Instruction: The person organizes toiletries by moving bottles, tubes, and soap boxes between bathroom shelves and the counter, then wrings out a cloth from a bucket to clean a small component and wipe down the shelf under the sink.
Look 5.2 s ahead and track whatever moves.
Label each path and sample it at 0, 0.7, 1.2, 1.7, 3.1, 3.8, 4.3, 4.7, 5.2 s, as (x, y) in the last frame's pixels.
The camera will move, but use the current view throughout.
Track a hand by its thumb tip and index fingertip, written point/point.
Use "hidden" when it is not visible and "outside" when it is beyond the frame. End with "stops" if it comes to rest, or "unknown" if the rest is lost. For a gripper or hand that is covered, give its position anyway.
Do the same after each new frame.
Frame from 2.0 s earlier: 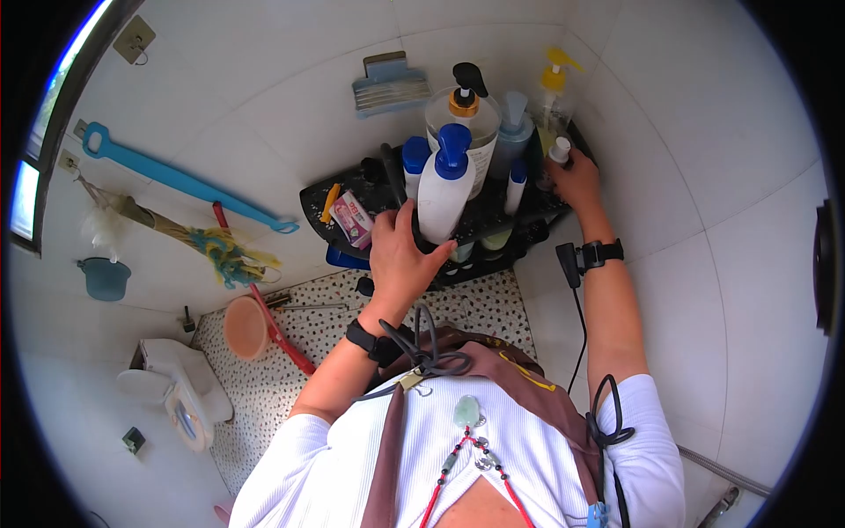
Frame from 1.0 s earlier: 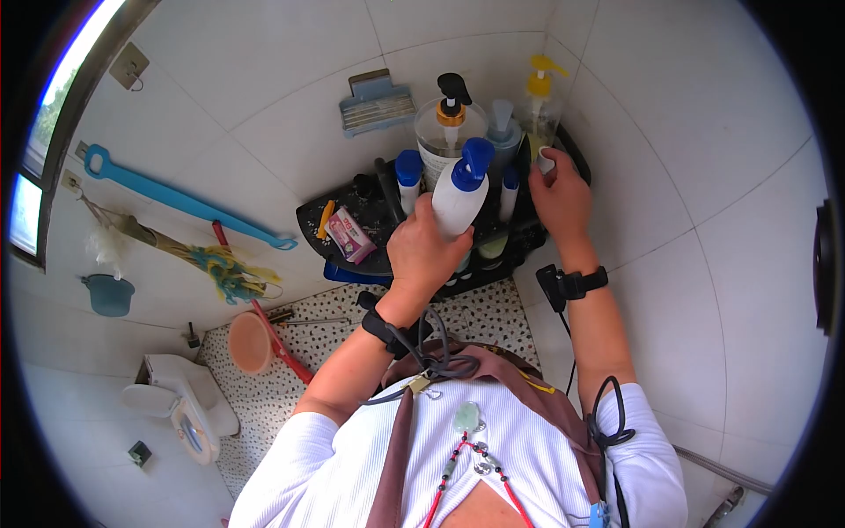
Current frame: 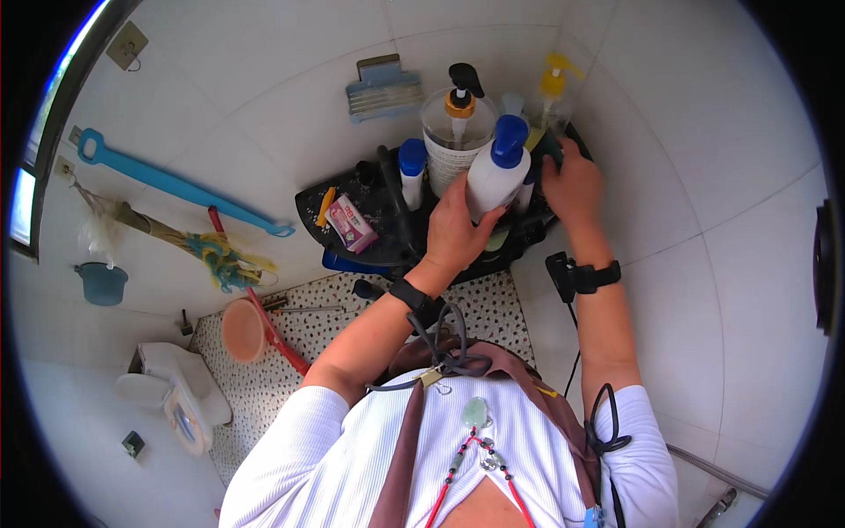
dark teal tube with gold cap: (551, 149) (570, 125) (616, 200) (573, 288) (492, 359) (362, 358) (386, 345) (384, 357) (408, 354)
white shampoo bottle with blue flip cap: (412, 172) (412, 172) (412, 172) (411, 177) (454, 202) stops
left hand: (499, 213)/(468, 172) (456, 235)/(443, 193) (373, 178)/(362, 154) (422, 191)/(410, 149) (498, 384)/(505, 357) (379, 369)/(374, 360) (403, 356)/(398, 348) (400, 366)/(394, 356) (422, 362)/(416, 349)
right hand: (550, 158)/(560, 143) (604, 122)/(603, 118) (679, 195)/(669, 193) (618, 280)/(611, 279) (516, 358)/(520, 351) (472, 234)/(500, 217) (512, 218)/(536, 202) (510, 207)/(530, 195) (485, 223)/(497, 225)

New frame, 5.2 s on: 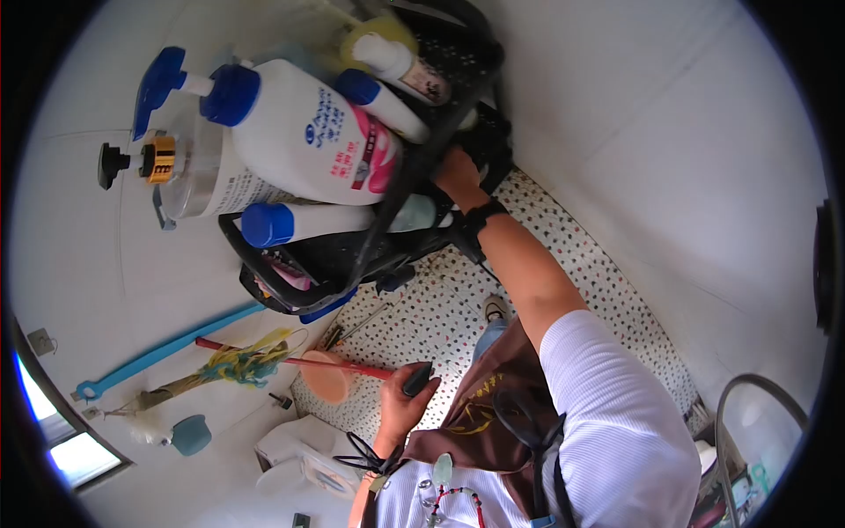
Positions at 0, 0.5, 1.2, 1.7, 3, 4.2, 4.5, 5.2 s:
small white spray bottle: (404, 70) (404, 70) (404, 70) (404, 70) (404, 70) (387, 50) (385, 45) (418, 76)
dark teal tube with gold cap: (417, 380) (412, 392) (410, 378) hidden (366, 398) (333, 414) (339, 404) (349, 396)
pink lotion bottle: hidden hidden (517, 302) (401, 401) (397, 391) (357, 411) (363, 400) (372, 392)
left hand: (437, 381)/(425, 368) (429, 391)/(418, 380) (434, 385)/(428, 370) (407, 412)/(409, 370) (407, 394)/(399, 379) (371, 420)/(357, 394) (379, 411)/(366, 388) (386, 404)/(368, 371)
right hand: (428, 160)/(447, 149) (410, 152)/(426, 138) (511, 301)/(527, 273) (398, 390)/(409, 361) (404, 154)/(425, 123) (404, 88)/(406, 51) (410, 83)/(429, 35) (421, 97)/(405, 65)

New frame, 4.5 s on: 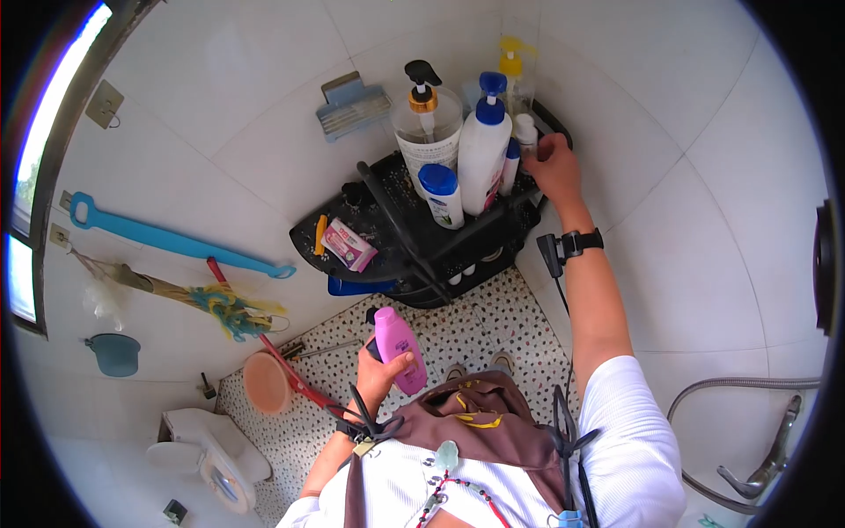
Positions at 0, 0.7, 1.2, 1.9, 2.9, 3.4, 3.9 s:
small white spray bottle: (526, 136) (526, 159) hidden hidden hidden hidden hidden
dark teal tube with gold cap: (374, 348) (391, 340) (384, 346) (327, 380) (294, 397) (297, 406) (304, 414)
pink lotion bottle: (399, 350) (415, 341) (403, 346) (345, 374) (310, 389) (312, 397) (318, 405)
pink and white soap box: (349, 244) (349, 244) (349, 244) (334, 238) (344, 106) (332, 115) (350, 106)
left hand: (413, 359)/(402, 342) (428, 350)/(415, 326) (418, 354)/(400, 325) (355, 377)/(341, 360) (312, 384)/(311, 380) (314, 391)/(313, 389) (320, 400)/(318, 398)
right hand: (529, 160)/(544, 142) (523, 170)/(521, 150) (512, 181)/(515, 176) (336, 268)/(332, 231) (343, 102)/(336, 98) (330, 120)/(316, 108) (311, 245)/(302, 242)

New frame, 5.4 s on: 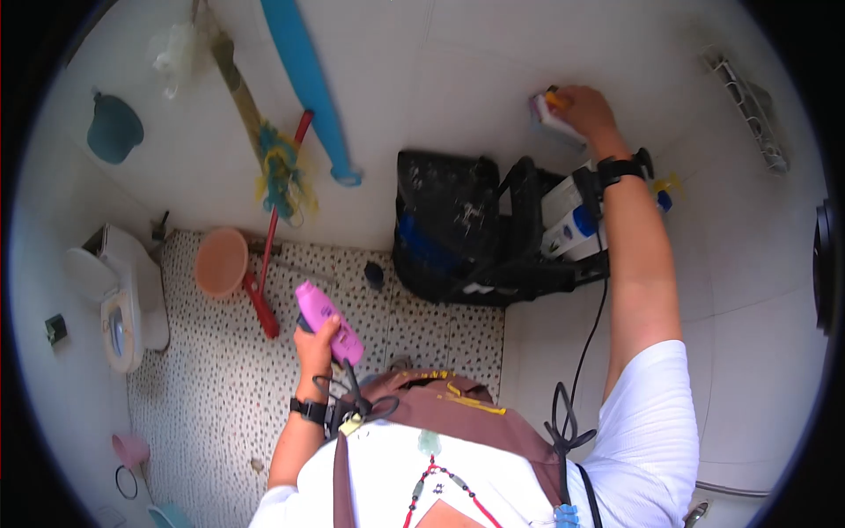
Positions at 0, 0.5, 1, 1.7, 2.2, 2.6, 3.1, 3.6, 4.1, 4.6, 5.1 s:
dark teal tube with gold cap: (304, 323) (326, 308) (397, 338) (416, 377) (405, 256) (403, 245) (388, 280) outside outside outside hidden
pink lotion bottle: (329, 323) (350, 315) (412, 349) (463, 473) (406, 469) (396, 455) (373, 511) outside outside outside outside
left hand: (335, 317)/(327, 312) (360, 310)/(354, 306) (423, 357)/(410, 330) (438, 373)/(439, 361) (420, 241)/(420, 236) (417, 229)/(418, 224) (407, 269)/(411, 261) outside outside unknown
right hand: (553, 106)/(560, 96) (488, 278)/(483, 262) (433, 401)/(441, 379) (485, 471)/(487, 461) (422, 466)/(427, 467) (401, 448)/(415, 452) (383, 509)/(391, 513) outside outside outside unknown

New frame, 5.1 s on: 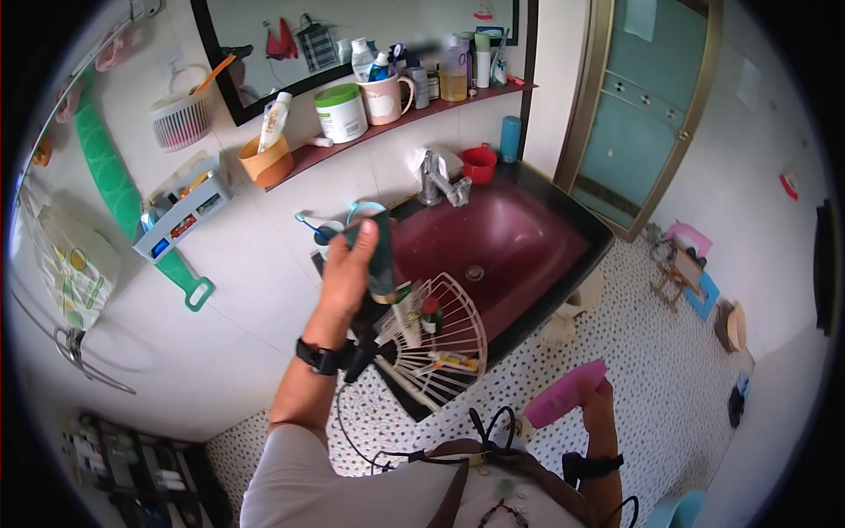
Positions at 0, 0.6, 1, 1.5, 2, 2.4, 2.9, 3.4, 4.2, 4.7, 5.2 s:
dark teal tube with gold cap: (376, 257) (377, 162) (315, 124) (358, 101) (445, 74) (448, 75) (493, 65) stops
pink lotion bottle: (565, 393) (612, 272) (612, 254) (606, 239) (611, 242) (620, 247) (623, 243) (633, 261) (673, 246) (703, 232) (675, 200)
left hand: (368, 222)/(386, 227) (356, 113)/(362, 133) (311, 84)/(295, 109) (357, 58)/(340, 82) (450, 48)/(435, 57) (452, 48)/(437, 57) (501, 41)/(486, 42) (496, 49)/(479, 39) (581, 192)/(576, 187) (660, 204)/(658, 198) (634, 181)/(630, 177)
right hand: (584, 379)/(581, 375) (613, 265)/(615, 258) (612, 248)/(612, 242) (605, 233)/(605, 228) (610, 237)/(611, 232) (620, 242)/(621, 238) (621, 241)/(623, 235) (632, 257)/(634, 253) (679, 243)/(679, 240) (708, 226)/(704, 229) (676, 198)/(675, 196)

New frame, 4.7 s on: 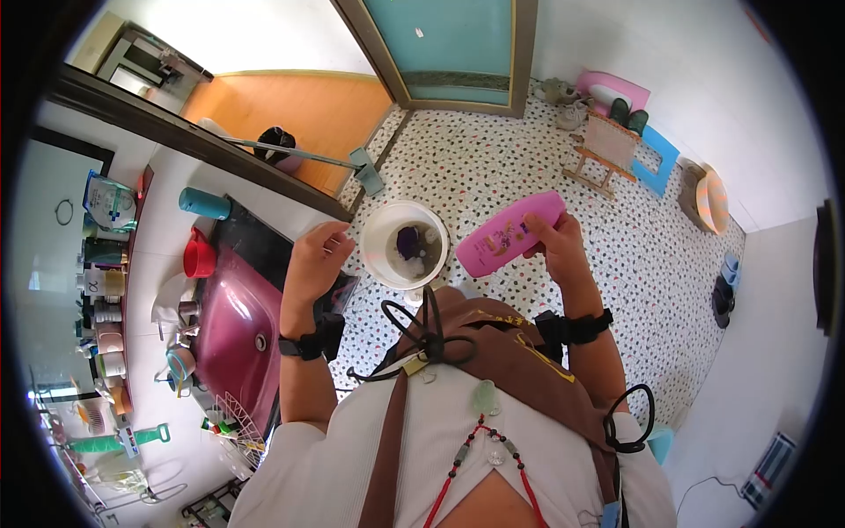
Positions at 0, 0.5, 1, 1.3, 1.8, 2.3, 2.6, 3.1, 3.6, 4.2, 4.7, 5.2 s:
pink lotion bottle: (510, 234) (483, 116) (302, 71) (272, 96) (225, 65) (196, 39) outside (224, 71) (219, 93) (212, 119) (223, 139) (210, 90)
left hand: (348, 243)/(345, 227) (357, 148)/(352, 141) (317, 93)/(282, 79) (279, 117)/(257, 104) (238, 77)/(212, 76) (201, 54)/(190, 43) (205, 86)/(178, 84) (210, 99)/(194, 104) (236, 89)/(209, 110) (236, 119)/(209, 138) (251, 135)/(225, 160) (231, 105)/(194, 121)
right hand: (528, 215)/(524, 212) (484, 111)/(485, 105) (293, 64)/(300, 60) (263, 80)/(275, 82) (219, 51)/(223, 58) (201, 21)/(198, 28) outside (219, 48)/(214, 51) (205, 91)/(207, 97) (188, 112)/(194, 121) (193, 125)/(206, 130) (186, 58)/(196, 80)

